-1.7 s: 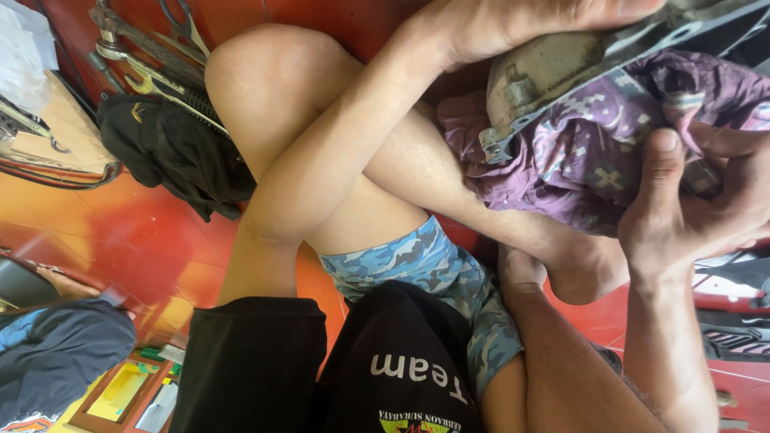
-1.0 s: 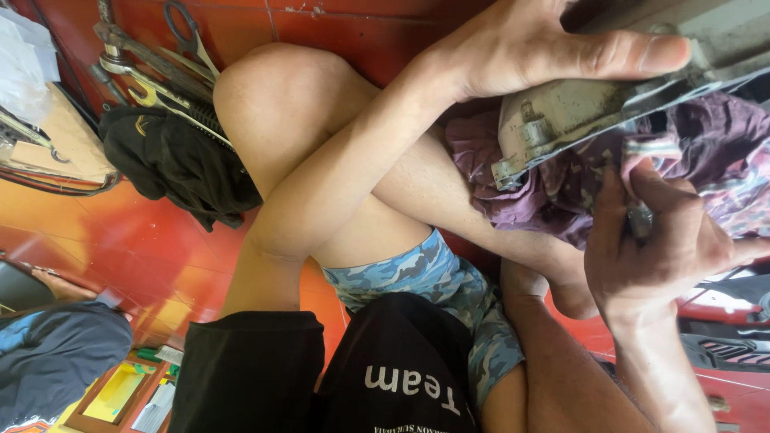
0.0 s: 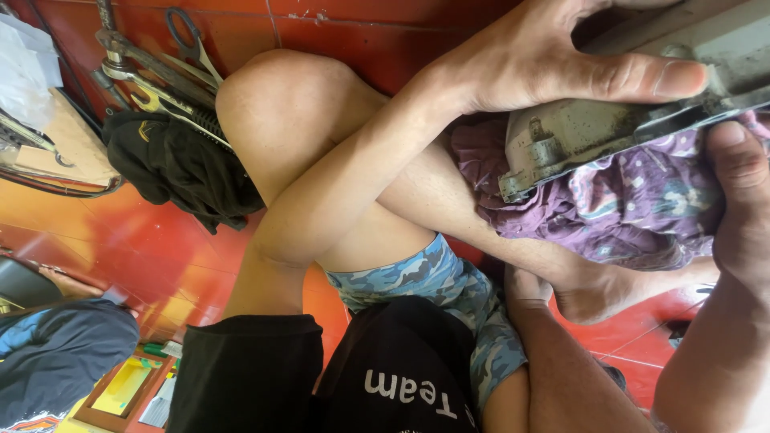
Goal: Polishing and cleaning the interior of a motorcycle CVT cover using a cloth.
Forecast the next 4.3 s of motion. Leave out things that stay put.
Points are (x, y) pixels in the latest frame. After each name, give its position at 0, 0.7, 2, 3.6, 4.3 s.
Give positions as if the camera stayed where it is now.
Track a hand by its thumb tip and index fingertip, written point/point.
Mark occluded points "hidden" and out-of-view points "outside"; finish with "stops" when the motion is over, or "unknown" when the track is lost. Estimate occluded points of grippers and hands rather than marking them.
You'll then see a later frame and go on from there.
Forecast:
grey metal CVT cover: (704, 75) (710, 77) (765, 86) outside outside
purple patterned cloth: (614, 198) (621, 201) (634, 183) (646, 175) (638, 187)
left hand: (673, 101)/(706, 35) (673, 103)/(708, 38) (669, 85)/(609, 65) (667, 17)/outside (656, 47)/outside
right hand: (726, 134)/(697, 109) (726, 123)/(690, 99) (641, 159)/(656, 178) (718, 194)/(739, 196) (700, 217)/(733, 223)

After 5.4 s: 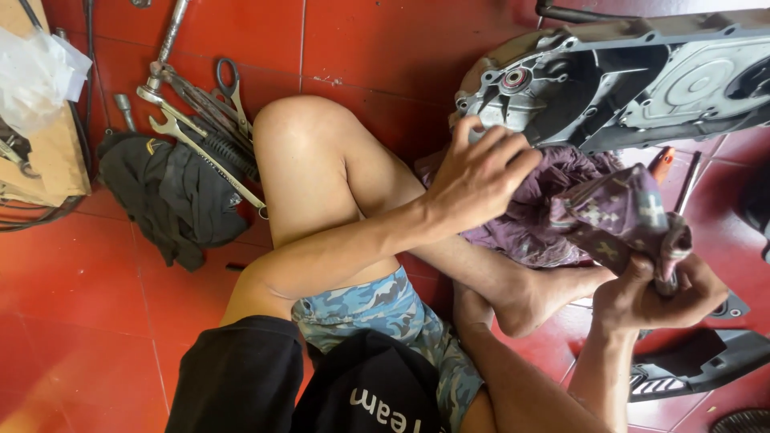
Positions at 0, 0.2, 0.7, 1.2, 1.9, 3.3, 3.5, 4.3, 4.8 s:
grey metal CVT cover: (632, 82) (632, 82) (632, 82) (632, 82) (607, 84) stops
purple patterned cloth: (577, 210) (585, 207) (538, 182) (538, 189) (535, 195) stops
left hand: (519, 165)/(531, 161) (552, 247)/(562, 245) (572, 261)/(572, 252) outside (556, 116)/(612, 28) (564, 130)/(612, 30) (564, 129)/(611, 31) stops
right hand: (655, 259)/(681, 259) (669, 259)/(736, 239) (588, 167)/(604, 151) (583, 167)/(585, 130) (571, 159)/(577, 142) (594, 149)/(597, 129) (597, 147)/(598, 125) (597, 142)/(608, 128) (593, 145)/(602, 133)

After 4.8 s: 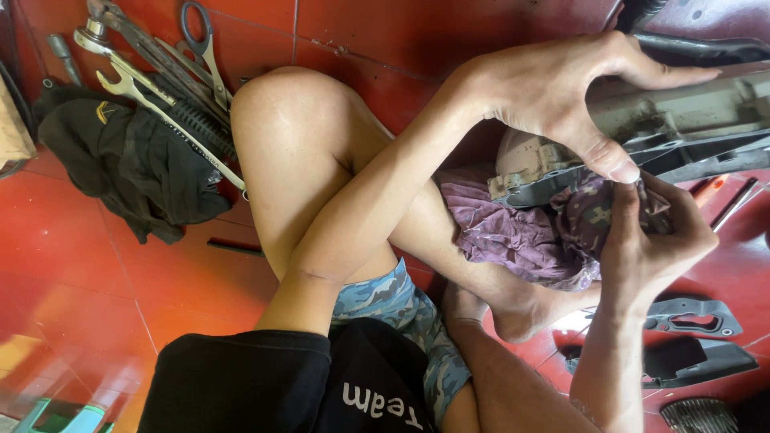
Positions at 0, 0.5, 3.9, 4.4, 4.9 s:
purple patterned cloth: (553, 231) (555, 230) hidden (569, 235) (577, 234)
right hand: (631, 189)/(644, 176) (647, 188)/(663, 175) unknown

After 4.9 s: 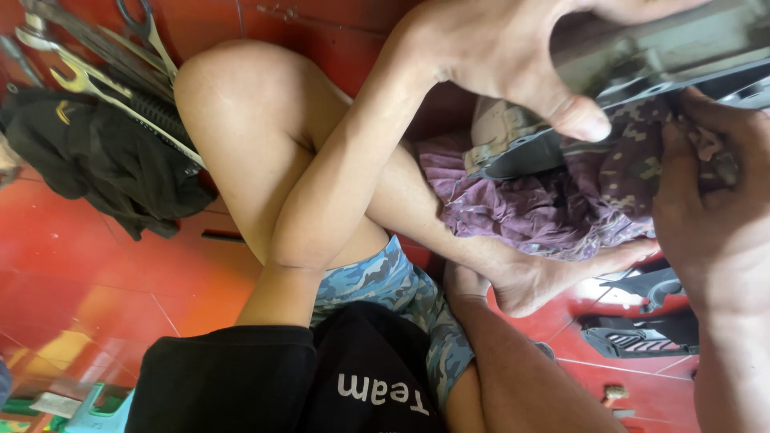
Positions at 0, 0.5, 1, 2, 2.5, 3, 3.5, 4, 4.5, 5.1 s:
grey metal CVT cover: (680, 60) outside outside outside outside outside (762, 10) (763, 6) (755, 9) (755, 9)
purple patterned cloth: (571, 195) (588, 182) (600, 169) (579, 172) (583, 169) (581, 170) (571, 176) (579, 172) (572, 172) (567, 178)
left hand: (591, 137)/(667, 3) (572, 134)/outside (579, 128)/outside (576, 137)/outside (572, 137)/outside (574, 138)/outside (575, 134)/outside (576, 140)/outside (575, 140)/outside (576, 134)/outside
right hand: (681, 134)/(695, 105) (673, 143)/(691, 106) (671, 154)/(706, 124) (638, 125)/(671, 98) (654, 138)/(688, 107) (657, 121)/(682, 99) (631, 127)/(660, 104) (648, 142)/(675, 115) (627, 132)/(654, 105) (622, 140)/(647, 112)

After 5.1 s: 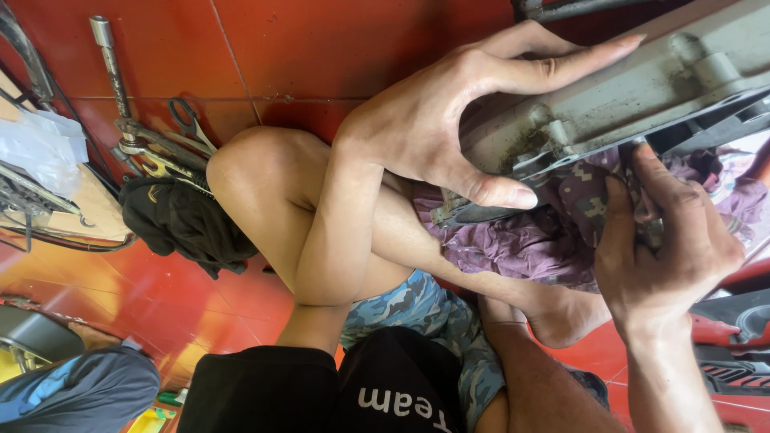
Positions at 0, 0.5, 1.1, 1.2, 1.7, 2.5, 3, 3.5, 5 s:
grey metal CVT cover: (686, 82) (679, 81) (664, 79) (668, 79) (669, 82) (630, 131) (643, 155) (637, 130) (667, 123)
purple patterned cloth: (563, 229) (561, 227) (576, 221) (577, 221) (556, 229) (569, 219) (573, 236) (560, 232) (568, 233)
left hand: (516, 214)/(620, 51) (517, 213)/(615, 49) (523, 216)/(614, 50) (521, 218)/(612, 52) (519, 220)/(614, 60) (523, 200)/(562, 88) (517, 197)/(570, 95) (505, 211)/(589, 80) (514, 228)/(610, 85)
right hand: (629, 183)/(647, 155) (624, 182)/(635, 161) (665, 167)/(688, 135) (664, 166)/(688, 138) (629, 171)/(652, 139) (631, 212)/(667, 200) (616, 240)/(646, 217) (644, 196)/(665, 167) (643, 165)/(636, 155)

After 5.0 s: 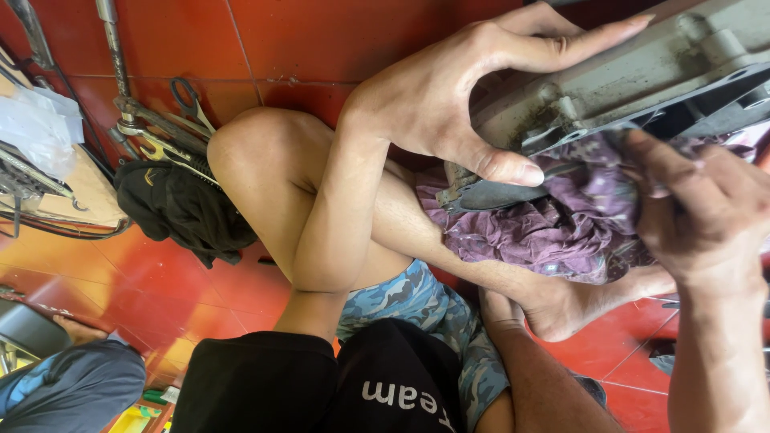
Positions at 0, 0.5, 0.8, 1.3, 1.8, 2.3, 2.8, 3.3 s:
purple patterned cloth: (571, 214) (585, 206) (586, 207) (583, 208) (583, 206) (578, 211) stops
right hand: (646, 145)/(640, 134) (697, 182)/(683, 151) (696, 175)/(680, 125) (674, 164)/(692, 130) (676, 162)/(689, 128) (671, 162)/(669, 140) (667, 147)/(643, 131) (657, 161)/(638, 138)

